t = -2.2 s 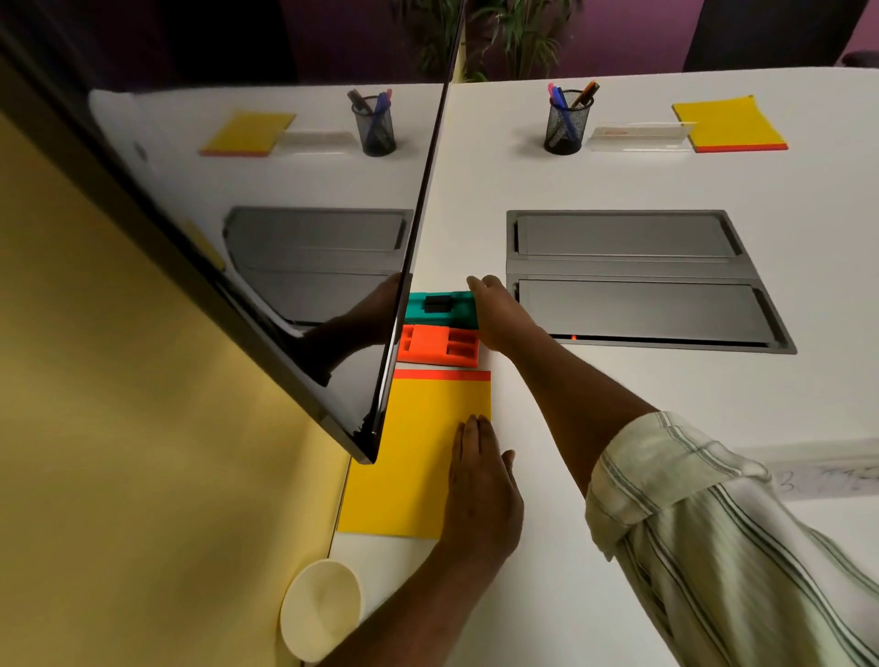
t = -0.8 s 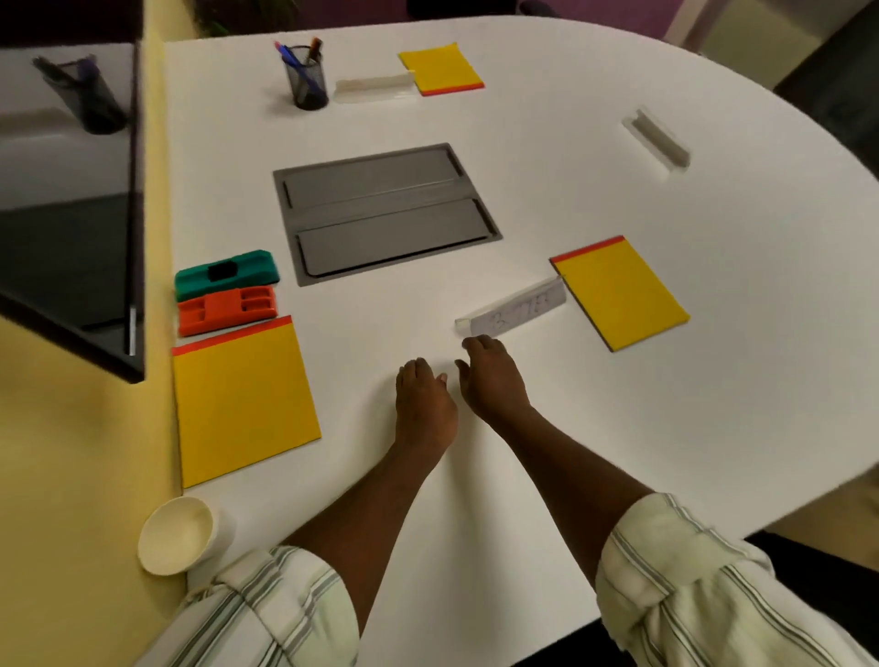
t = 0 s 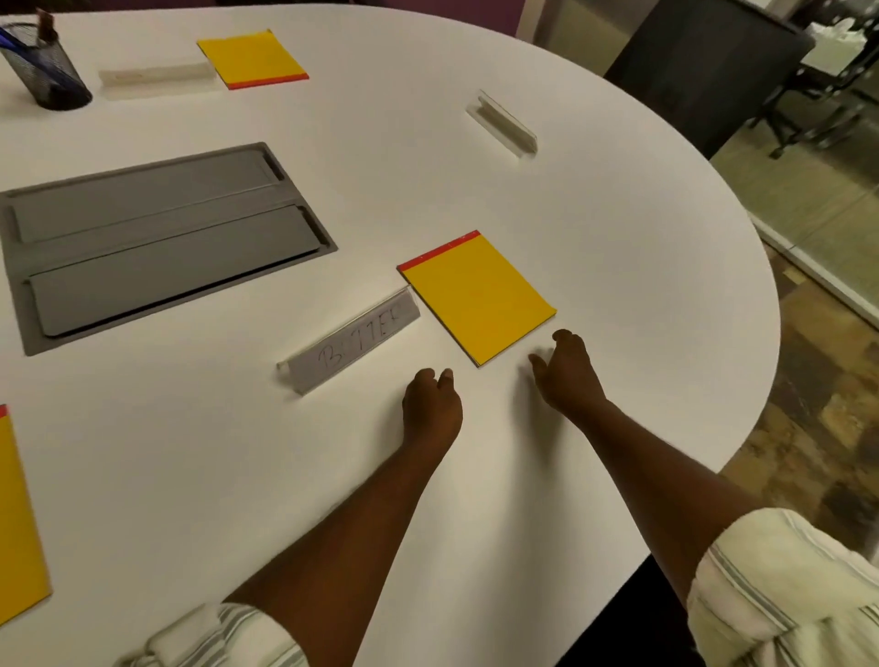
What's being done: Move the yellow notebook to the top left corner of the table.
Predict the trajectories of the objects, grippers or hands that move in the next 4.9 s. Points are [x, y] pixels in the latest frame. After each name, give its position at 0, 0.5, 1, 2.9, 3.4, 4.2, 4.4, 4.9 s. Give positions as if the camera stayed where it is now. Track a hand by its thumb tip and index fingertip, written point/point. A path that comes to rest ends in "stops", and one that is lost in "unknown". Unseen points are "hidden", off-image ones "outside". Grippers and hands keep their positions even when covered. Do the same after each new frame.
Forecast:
yellow notebook with red binding: [477, 297] [480, 294] [482, 296] [163, 493] [5, 516] outside outside outside
left hand: [446, 369]/[433, 371] [470, 333]/[445, 325] [469, 335]/[449, 326] outside/[13, 604] unknown
right hand: [532, 357]/[555, 336] [531, 321]/[559, 304] [535, 315]/[547, 312] [264, 536]/[260, 503] [103, 550]/[95, 520] [19, 558]/[36, 536] [23, 560]/[36, 543] [19, 565]/[29, 546]

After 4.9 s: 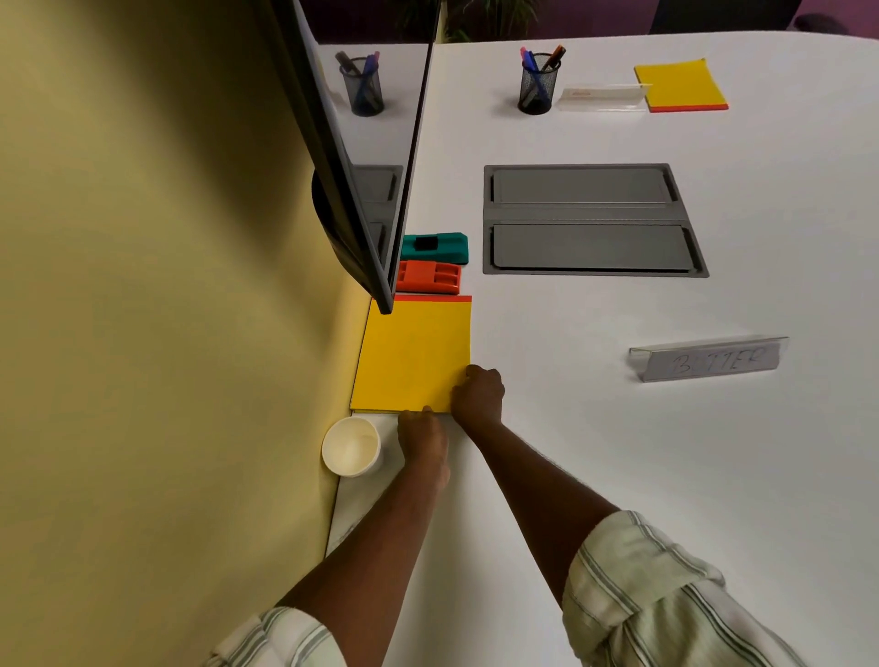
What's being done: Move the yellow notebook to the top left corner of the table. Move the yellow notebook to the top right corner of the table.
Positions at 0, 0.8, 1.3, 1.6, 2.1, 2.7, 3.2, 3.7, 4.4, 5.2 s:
left hand: [425, 411]/[429, 417] [468, 420]/[470, 421] [554, 501]/[531, 463] [668, 553]/[629, 495] outside unknown
right hand: [467, 389]/[467, 382] [478, 425]/[483, 427] [594, 500]/[616, 475] [697, 580]/[727, 544] outside unknown

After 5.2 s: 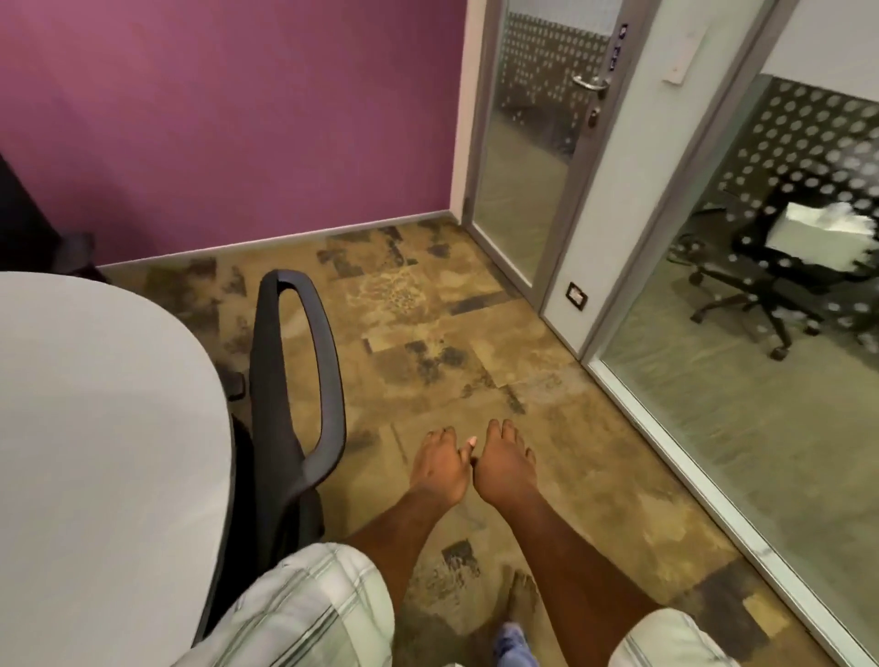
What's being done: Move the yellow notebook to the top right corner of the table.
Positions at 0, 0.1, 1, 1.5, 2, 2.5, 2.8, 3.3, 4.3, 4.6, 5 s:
left hand: [469, 440]/[451, 436] [469, 408]/[452, 410] [372, 216]/[355, 226] [274, 179]/[250, 186] [212, 154]/[189, 165] [110, 132]/[87, 141] [63, 130]/[41, 135] outside outside outside outside
right hand: [475, 451]/[495, 418] [475, 409]/[488, 384] [391, 216]/[391, 199] [296, 180]/[290, 167] [219, 152]/[205, 139] [123, 135]/[109, 125] [69, 133]/[55, 125] outside outside outside outside

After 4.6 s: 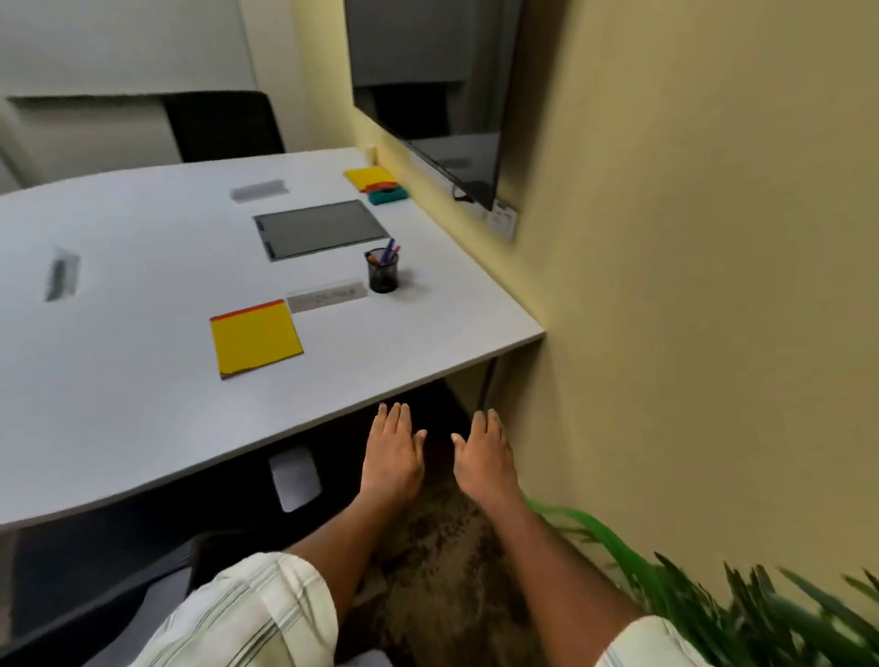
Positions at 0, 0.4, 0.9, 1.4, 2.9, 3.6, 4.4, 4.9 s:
yellow notebook with red binding: [255, 337] [255, 337] [255, 337] [255, 337] [255, 337] [256, 336] [374, 332] [432, 299]
left hand: [424, 424]/[404, 398] [387, 367]/[366, 356] [340, 317]/[316, 315] [296, 300]/[268, 303] [215, 350]/[207, 370] [223, 365]/[228, 372] [357, 352]/[350, 363] [424, 320]/[411, 308]
right hand: [457, 432]/[482, 408] [421, 364]/[436, 343] [373, 321]/[382, 307] [336, 299]/[339, 288] [279, 338]/[292, 345] [302, 340]/[302, 334] [415, 338]/[405, 330] [467, 310]/[466, 301]

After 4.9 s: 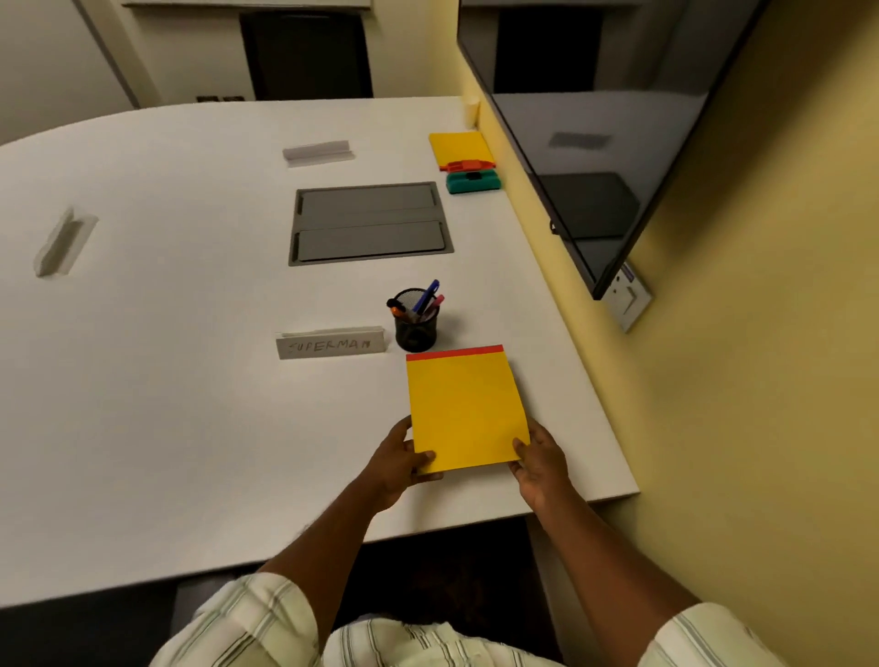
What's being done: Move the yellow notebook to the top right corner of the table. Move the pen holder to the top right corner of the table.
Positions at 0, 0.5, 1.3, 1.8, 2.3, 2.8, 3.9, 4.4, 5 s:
yellow notebook with red binding: [466, 408] [511, 362] [514, 307] [511, 284] [508, 288] stops
black mesh pen holder: [416, 320] [416, 320] [416, 320] [416, 320] [416, 320] [416, 320] [417, 315] [448, 254] [492, 220]
left hand: [436, 456]/[426, 419] [468, 390]/[463, 359] [471, 331]/[469, 333] [481, 293]/[489, 308] [483, 300]/[486, 305] [479, 304]/[478, 321] [415, 364]/[423, 368] [429, 299]/[435, 307] [429, 269]/[416, 264]
right hand: [515, 444]/[521, 418] [522, 397]/[532, 393] [529, 324]/[537, 320] [528, 306]/[534, 309] [523, 326]/[538, 310] [522, 316]/[536, 327] [394, 325]/[430, 301] [425, 252]/[459, 244] [472, 215]/[504, 212]

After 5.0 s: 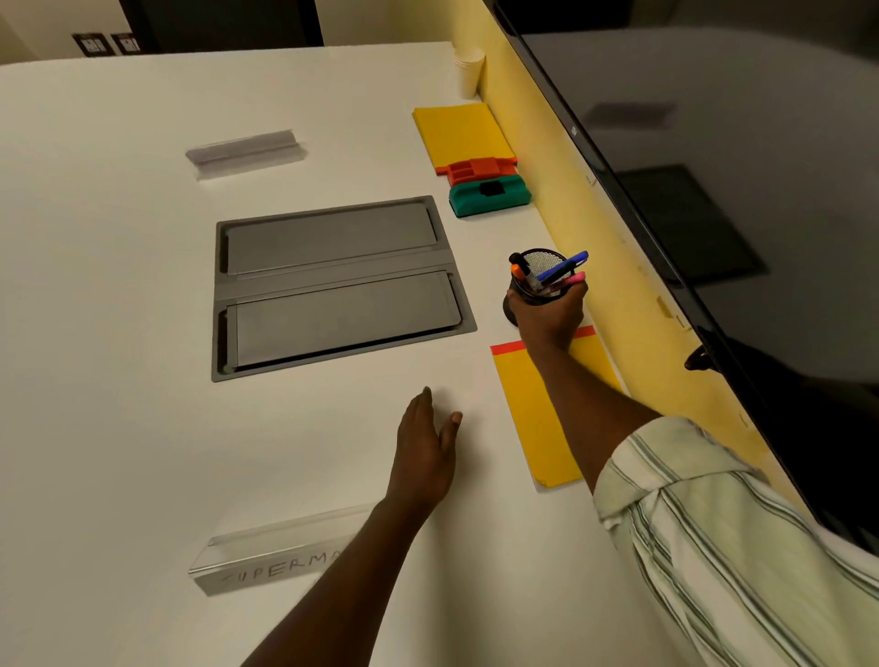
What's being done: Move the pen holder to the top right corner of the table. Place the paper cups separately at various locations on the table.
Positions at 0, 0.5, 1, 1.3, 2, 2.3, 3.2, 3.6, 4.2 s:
left hand: [455, 412]/[427, 386] [443, 408]/[420, 390] [438, 424]/[415, 399] [421, 517]/[397, 473] outside outside unknown
right hand: [509, 286]/[559, 276] [517, 277]/[567, 272] [519, 332]/[564, 320] [466, 449]/[490, 427] outside outside unknown

